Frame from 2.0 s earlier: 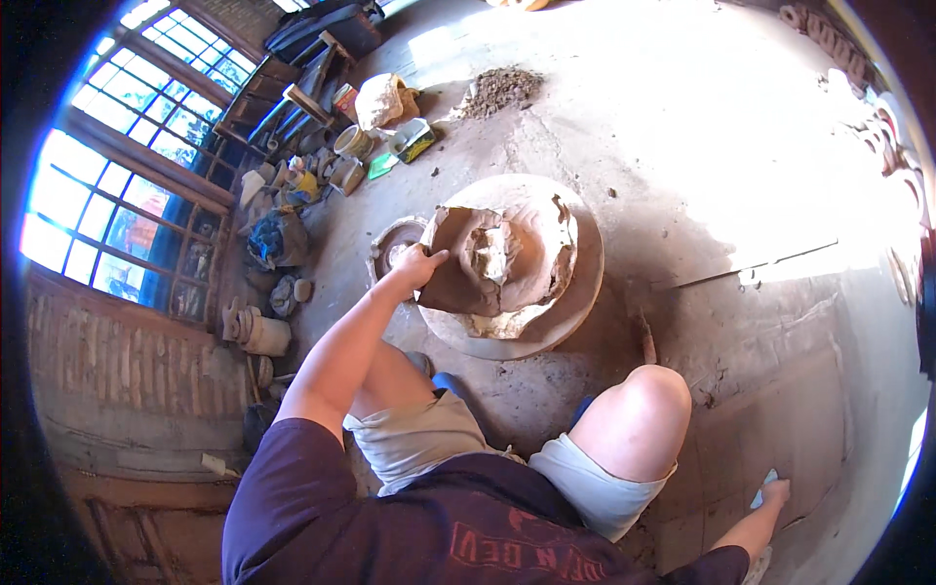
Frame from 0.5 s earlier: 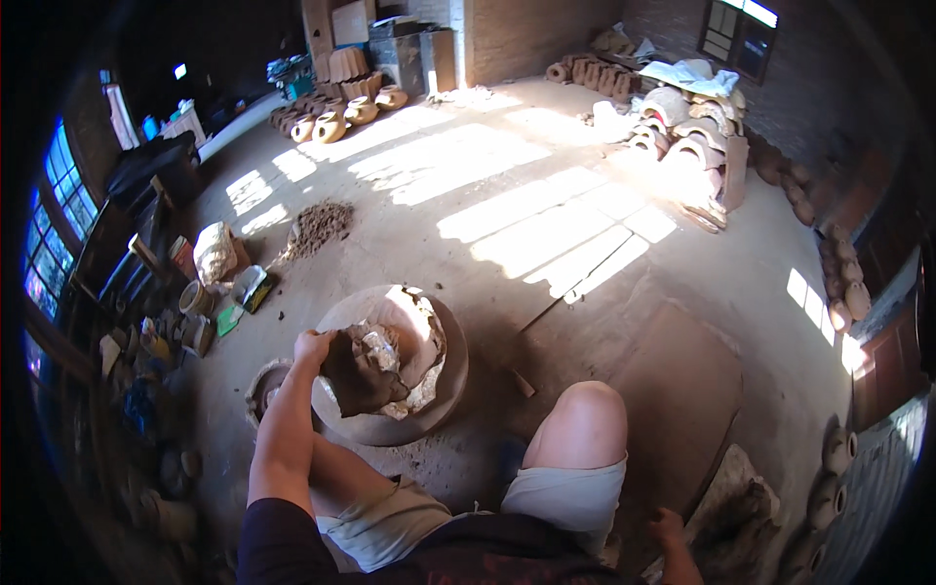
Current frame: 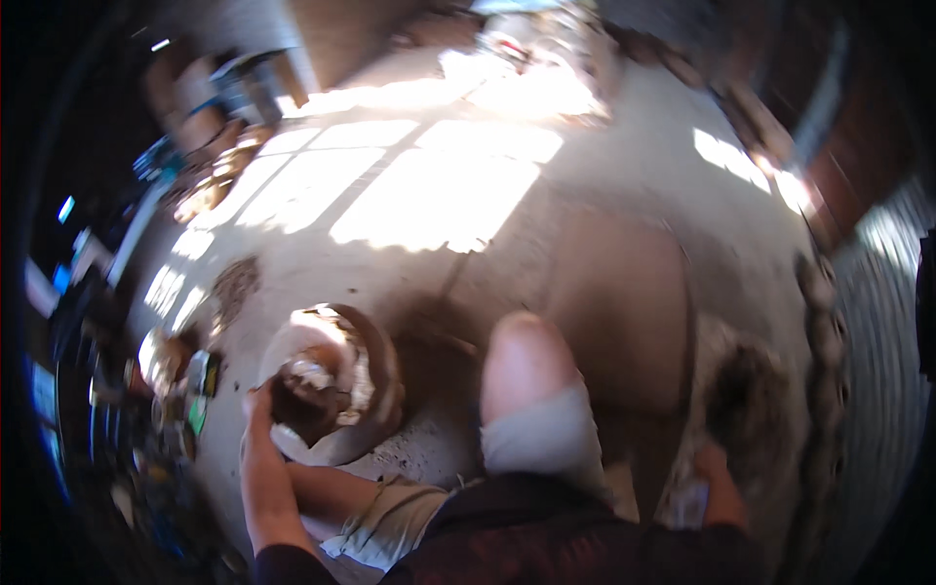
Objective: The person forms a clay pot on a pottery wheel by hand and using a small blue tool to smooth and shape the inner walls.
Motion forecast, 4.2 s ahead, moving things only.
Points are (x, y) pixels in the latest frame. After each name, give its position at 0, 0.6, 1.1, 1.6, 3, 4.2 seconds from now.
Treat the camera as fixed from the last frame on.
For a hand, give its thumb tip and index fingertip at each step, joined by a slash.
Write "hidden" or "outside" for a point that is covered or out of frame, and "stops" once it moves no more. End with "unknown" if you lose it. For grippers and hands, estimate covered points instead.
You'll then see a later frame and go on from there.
small light-blue scraper: hidden hidden hidden hidden (303, 400) (275, 379)
clay-lined white plaster mold: (314, 374) (284, 360) (276, 368) (289, 373) (301, 387) (315, 379)
left hand: (252, 378)/(251, 393) (252, 384)/(261, 391) (256, 389)/(265, 397) (248, 389)/(262, 396) (295, 437)/(292, 437) (332, 419)/(289, 431)
right hand: (680, 451)/(685, 445) (693, 528)/(691, 530) (681, 505)/(684, 504) (692, 497)/(694, 497) (295, 395)/(296, 396) (273, 382)/(278, 378)

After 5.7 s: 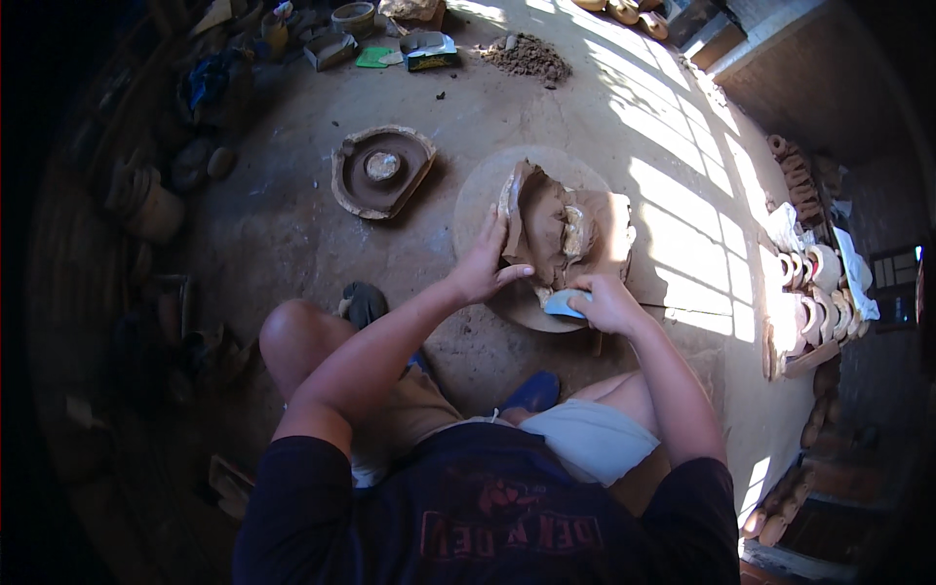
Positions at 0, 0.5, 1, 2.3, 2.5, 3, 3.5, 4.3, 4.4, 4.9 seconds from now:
small light-blue scraper: (566, 303) hidden hidden (556, 176) (547, 192) hidden hidden (604, 327) (593, 337) (733, 416)
round pottery wheel: (540, 240) (540, 240) (540, 240) (540, 240) (540, 240) (540, 240) (549, 239) (567, 245) stops
strip of brown clay: hidden (541, 192) (524, 185) (502, 246) (497, 244) (492, 227) (493, 210) (544, 282) (571, 350) hidden
left hand: (532, 272)/(505, 210) (521, 150)/(545, 183) (466, 176)/(538, 216) (514, 253)/(503, 223) (512, 249)/(502, 220) (513, 235)/(511, 207) (511, 220)/(511, 197) (556, 282)/(558, 268) (587, 330)/(590, 293) (522, 246)/(490, 208)
right hand: (574, 296)/(574, 288) (548, 216)/(563, 188) (553, 218)/(556, 195) (554, 177)/(554, 168) (547, 182)/(545, 173) (534, 215)/(528, 204) (544, 254)/(534, 243) (599, 317)/(597, 305) (595, 341)/(597, 325) (742, 408)/(742, 403)

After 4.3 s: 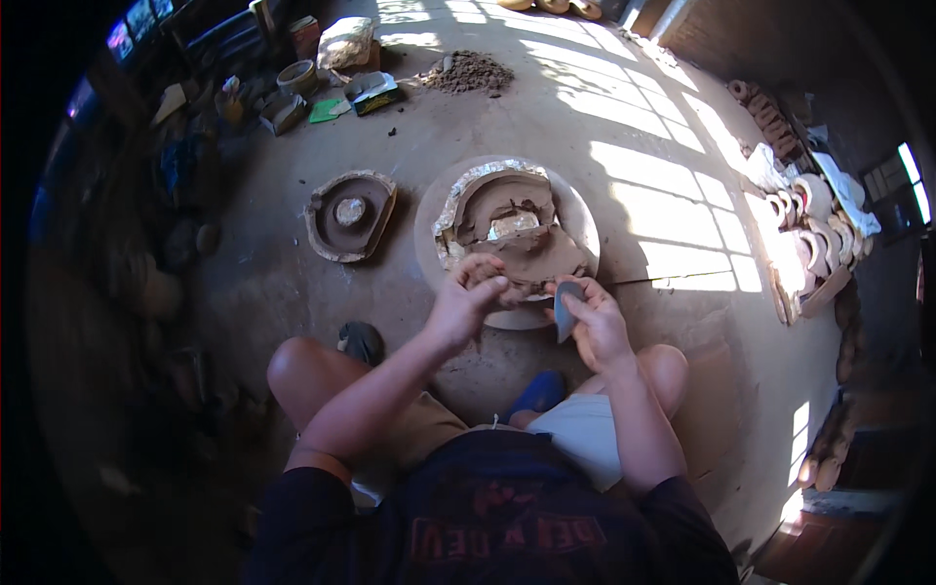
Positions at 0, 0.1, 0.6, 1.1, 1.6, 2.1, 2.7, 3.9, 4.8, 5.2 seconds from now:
small light-blue scraper: (565, 310) (554, 322) (737, 367) (710, 389) (602, 251) (594, 245) (487, 201) (489, 267) (481, 181) (443, 237)
strip of brown clay: (494, 282) (534, 340) hidden hidden hidden hidden hidden hidden hidden hidden
lump of brown clay trimmings: hidden hidden hidden hidden hidden hidden hidden hidden (431, 236) (415, 260)
left hand: (504, 279)/(506, 266) (542, 317)/(541, 282) (475, 256)/(439, 229) (480, 258)/(430, 232) (467, 239)/(421, 225) (475, 267)/(432, 244) (503, 301)/(449, 248) (492, 296)/(446, 242) (387, 223)/(426, 227) (401, 223)/(418, 236)
right hand: (556, 302)/(552, 291) (558, 326)/(556, 311) (745, 356)/(745, 352) (716, 378)/(714, 379) (602, 238)/(602, 239) (592, 243)/(596, 244) (491, 196)/(495, 201) (480, 271)/(482, 269) (457, 205)/(479, 183) (437, 237)/(436, 226)

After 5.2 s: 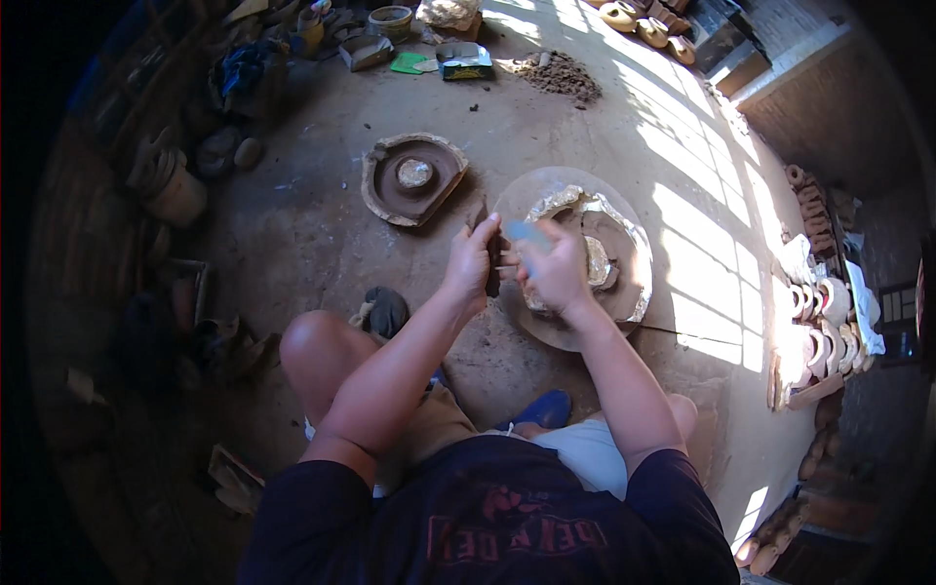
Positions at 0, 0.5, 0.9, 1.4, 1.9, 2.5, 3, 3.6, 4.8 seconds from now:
small light-blue scraper: (525, 238) (572, 222) (560, 254) (551, 288) (553, 317) (556, 354) (553, 359) stops
lump of brown clay trimmings: (490, 253) (513, 256) (511, 247) (507, 238) (502, 235) (531, 293) (522, 268) (521, 271) (514, 253)
left hand: (489, 210)/(499, 229) (524, 262)/(515, 249) (521, 252)/(522, 242) (518, 246)/(520, 233) (513, 242)/(511, 231) (545, 295)/(537, 283) (535, 270)/(523, 259) (536, 284)/(526, 267) (523, 264)/(515, 249)
right hand: (524, 238)/(522, 225) (569, 208)/(570, 197) (553, 227)/(550, 214) (543, 263)/(533, 253) (565, 331)/(554, 324) (572, 342)/(572, 322) (566, 244)/(561, 243) (575, 322)/(565, 298) (597, 343)/(583, 299)

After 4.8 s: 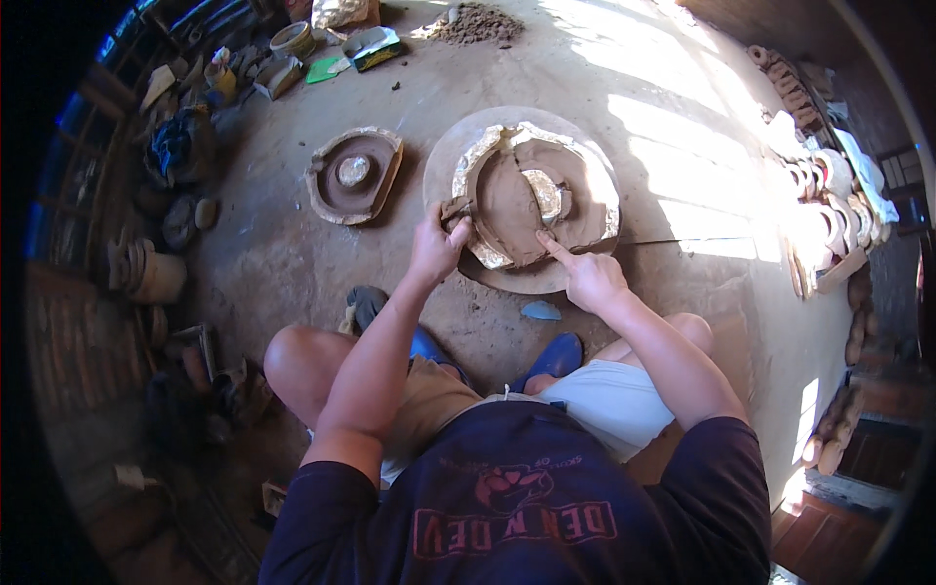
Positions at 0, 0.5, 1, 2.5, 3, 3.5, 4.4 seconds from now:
lump of brown clay trimmings: (455, 212) (474, 232) (487, 231) (541, 295) (530, 315) (543, 309) (439, 222)
left hand: (465, 219)/(456, 208) (484, 238)/(469, 226) (489, 244)/(473, 233) (542, 271)/(546, 290) (525, 274)/(537, 314) (544, 293)/(540, 311) (469, 224)/(452, 219)
right hand: (573, 275)/(542, 234) (535, 294)/(519, 241) (497, 212)/(498, 224) (542, 313)/(550, 288) (544, 322)/(548, 303) (542, 319)/(548, 295) (543, 255)/(547, 239)

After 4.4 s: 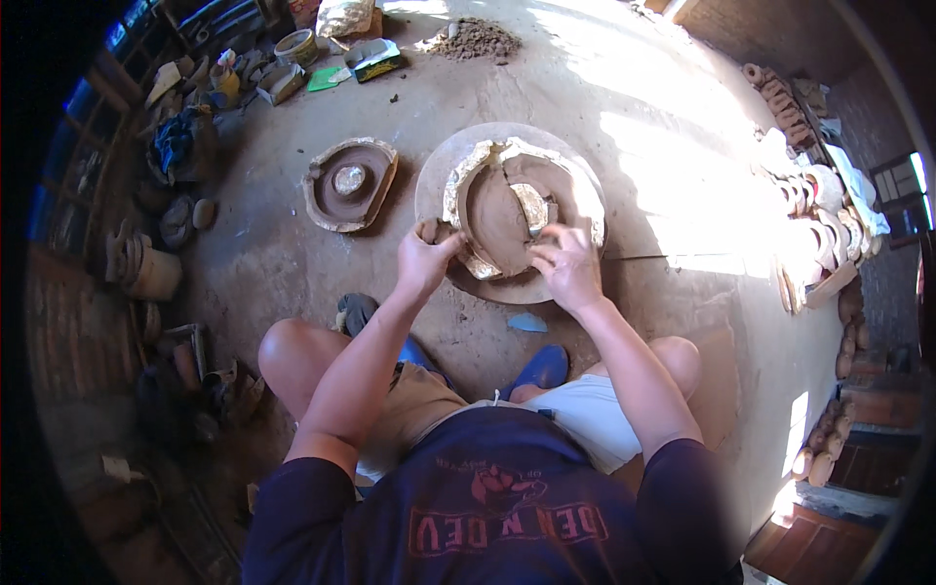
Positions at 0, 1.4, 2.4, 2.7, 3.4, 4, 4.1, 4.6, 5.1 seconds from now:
lump of brown clay trimmings: (433, 231) (447, 233) (441, 222) (443, 221) (440, 232) (445, 229) stops
right hand: (533, 266)/(537, 251) (541, 239)/(599, 207) (556, 248)/(608, 224) (570, 238)/(604, 222) (549, 308)/(541, 243) (556, 309)/(530, 254) (554, 313)/(529, 257) (522, 303)/(511, 252) (494, 245)/(491, 232)

